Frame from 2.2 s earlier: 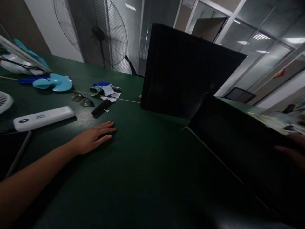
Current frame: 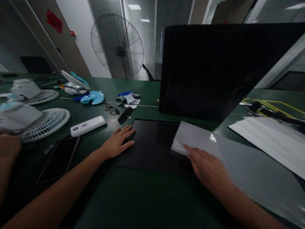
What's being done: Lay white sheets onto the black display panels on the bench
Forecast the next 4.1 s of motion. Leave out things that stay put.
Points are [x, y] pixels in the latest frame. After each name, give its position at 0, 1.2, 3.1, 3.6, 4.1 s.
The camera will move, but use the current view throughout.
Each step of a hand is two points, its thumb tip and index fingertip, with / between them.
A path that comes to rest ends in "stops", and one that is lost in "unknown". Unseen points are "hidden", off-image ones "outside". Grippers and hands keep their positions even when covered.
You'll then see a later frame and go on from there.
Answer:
translucent grey-white sheet: [236, 162] [179, 151] [171, 147] stops
opaque white sheet: [276, 141] [276, 141] hidden hidden [216, 143]
right hand: [194, 157]/[186, 146] [168, 182]/[164, 159] unknown

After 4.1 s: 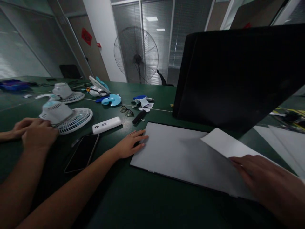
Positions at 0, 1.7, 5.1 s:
opaque white sheet: [248, 156] [186, 157] [182, 156]
right hand: [239, 175]/[224, 165] [187, 191]/[183, 164] unknown

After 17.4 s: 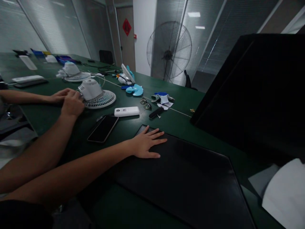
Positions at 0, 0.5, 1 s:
translucent grey-white sheet: [264, 181] [227, 175] [202, 171]
left hand: [160, 158]/[168, 140] [160, 154]/[165, 137] [155, 126]/[158, 123]

